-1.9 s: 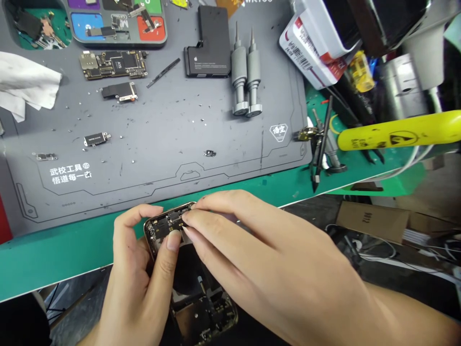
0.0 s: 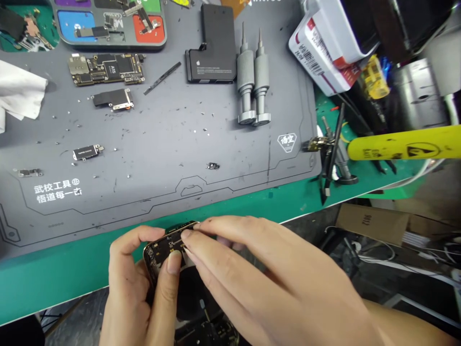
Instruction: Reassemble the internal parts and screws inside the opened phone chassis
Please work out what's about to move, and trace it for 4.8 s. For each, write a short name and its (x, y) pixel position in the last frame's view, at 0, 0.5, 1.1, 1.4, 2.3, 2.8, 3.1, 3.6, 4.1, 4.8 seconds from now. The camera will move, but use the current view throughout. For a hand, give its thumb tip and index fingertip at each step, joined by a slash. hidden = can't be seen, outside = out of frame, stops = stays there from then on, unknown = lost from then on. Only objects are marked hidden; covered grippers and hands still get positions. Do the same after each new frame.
opened phone chassis: (191, 296) (192, 297) (191, 301) (193, 306) (187, 326) (186, 327) (185, 327) (184, 325) (184, 327) (192, 318)
charging port flex cable assembly: (174, 244) (172, 244) (169, 243) (172, 246) (167, 257) (166, 254) (166, 255) (166, 253) (171, 253) (175, 249)
right hand: (195, 245)/(173, 234) (194, 234)/(174, 236) (198, 238)/(173, 239) (192, 229)/(187, 257) (186, 247)/(167, 253) (179, 235)/(172, 252) (181, 241)/(174, 252) (176, 236)/(175, 259) (185, 233)/(176, 249) (199, 241)/(180, 248)

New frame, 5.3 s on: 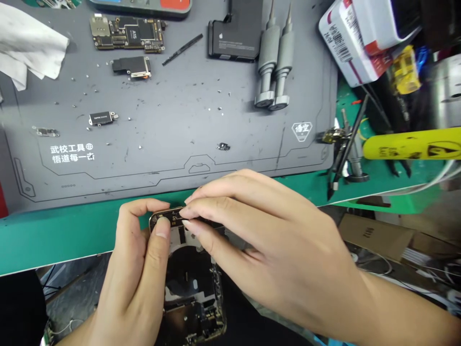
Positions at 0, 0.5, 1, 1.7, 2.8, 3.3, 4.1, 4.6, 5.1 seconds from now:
opened phone chassis: (188, 277) (187, 278) (187, 275) (189, 267) (189, 272) (191, 271) stops
left hand: (158, 216)/(165, 208) (159, 216)/(166, 211) (159, 216)/(164, 209) (160, 219)/(159, 208) (164, 214)/(167, 203) (176, 221)/(163, 203) (178, 222)/(167, 204) (178, 222)/(166, 205) (181, 224)/(174, 206)
right hand: (195, 209)/(184, 221) (197, 210)/(185, 222) (196, 216)/(183, 221) (188, 209)/(182, 217) (187, 206)/(181, 216) (196, 203)/(185, 217) (207, 203)/(187, 219) (193, 212)/(186, 223) (196, 212)/(186, 221)

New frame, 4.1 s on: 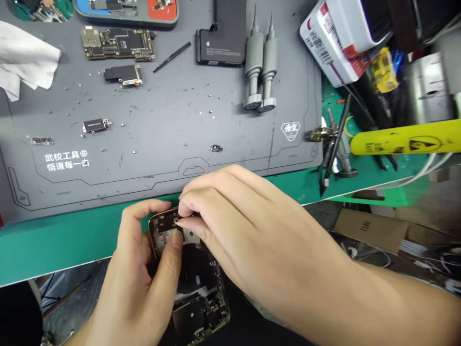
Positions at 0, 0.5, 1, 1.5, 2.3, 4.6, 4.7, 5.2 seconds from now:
left hand: (175, 225)/(164, 207) (175, 226)/(163, 209) (179, 227)/(170, 209) (165, 223)/(172, 209) (163, 220)/(168, 209) (165, 224)/(164, 209) (168, 226)/(168, 208) (171, 229)/(176, 215)
right hand: (202, 205)/(184, 222) (189, 214)/(183, 226) (193, 215)/(183, 224) (189, 216)/(182, 227) (188, 214)/(180, 220) (194, 207)/(186, 219) (192, 211)/(185, 219) (202, 226)/(181, 219)

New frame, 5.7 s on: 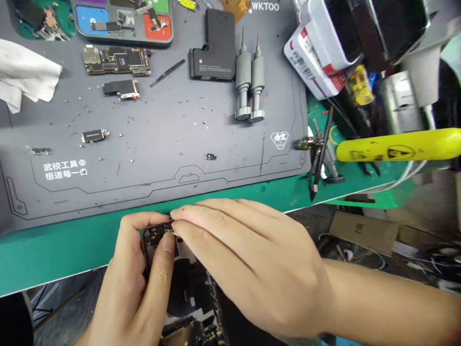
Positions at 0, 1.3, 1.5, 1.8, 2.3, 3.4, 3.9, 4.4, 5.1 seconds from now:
opened phone chassis: (185, 292) (197, 302) (195, 301) (197, 301) (202, 305) (190, 302) (190, 290) (191, 291) (194, 292)
charging port flex cable assembly: (168, 232) (183, 241) (179, 241) (175, 240) (176, 242) (177, 235) (177, 229) (178, 231) (184, 229)
left hand: (166, 232)/(172, 222) (171, 231)/(162, 234) (161, 230)/(160, 236) (156, 231)/(152, 239) (157, 237)/(155, 247) (143, 238)/(150, 225) (149, 227)/(156, 218) (150, 225)/(156, 219) (156, 230)/(167, 229)
right hand: (192, 233)/(178, 231) (192, 237)/(180, 226) (194, 245)/(181, 223) (201, 252)/(189, 240) (196, 255)/(191, 253) (197, 252)/(193, 288) (190, 243)/(217, 281) (203, 240)/(196, 290) (203, 240)/(167, 262)

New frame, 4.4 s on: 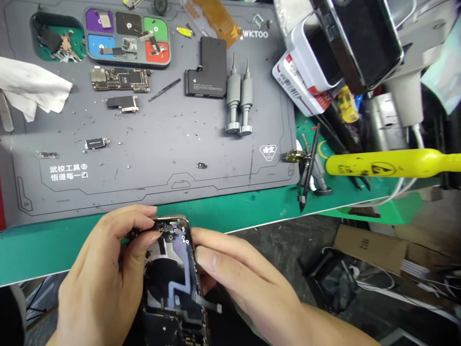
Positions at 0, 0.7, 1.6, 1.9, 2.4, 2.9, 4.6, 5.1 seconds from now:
opened phone chassis: (174, 286) (176, 287) (179, 289) (180, 290) (186, 291) (185, 292) (179, 292) (179, 286)
charging port flex cable assembly: (169, 233) (174, 232) (176, 234) (179, 241) (177, 240) (143, 254) (115, 246) (98, 242)
left hand: (143, 226)/(149, 221) (148, 231)/(158, 231) (156, 233)/(165, 234) (155, 244)/(167, 230) (148, 238)/(161, 233) (142, 250)/(122, 232) (107, 231)/(138, 227) unknown
right hand: (187, 241)/(179, 287) (187, 241)/(155, 260) unknown

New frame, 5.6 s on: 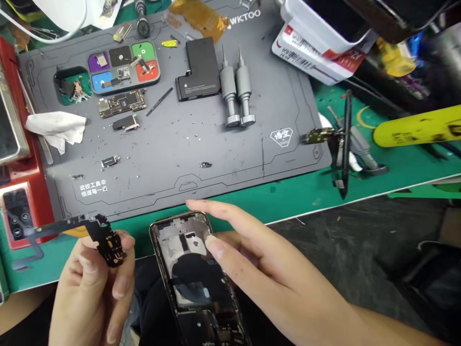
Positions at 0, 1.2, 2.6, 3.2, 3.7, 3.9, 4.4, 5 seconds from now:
opened phone chassis: (197, 283) (195, 291) (189, 318) (180, 320) (173, 314) (174, 310) stops
charging port flex cable assembly: (105, 240) (160, 254) (177, 266) (175, 269) (164, 259) (164, 254) (160, 249) (164, 247)
left hand: (90, 235)/(122, 250) (148, 250)/(142, 245) (178, 263)/(173, 248) (178, 270)/(176, 258) (163, 260)/(166, 246) (162, 258)/(166, 245) (162, 251)/(164, 238) (166, 249)/(159, 238)
right hand: (197, 237)/(177, 205) (195, 244)/(172, 213) (200, 271)/(175, 242) (224, 289)/(194, 282) (236, 302)/(192, 303) (220, 303)/(186, 294) (227, 296)/(194, 289) (222, 295)/(203, 298)

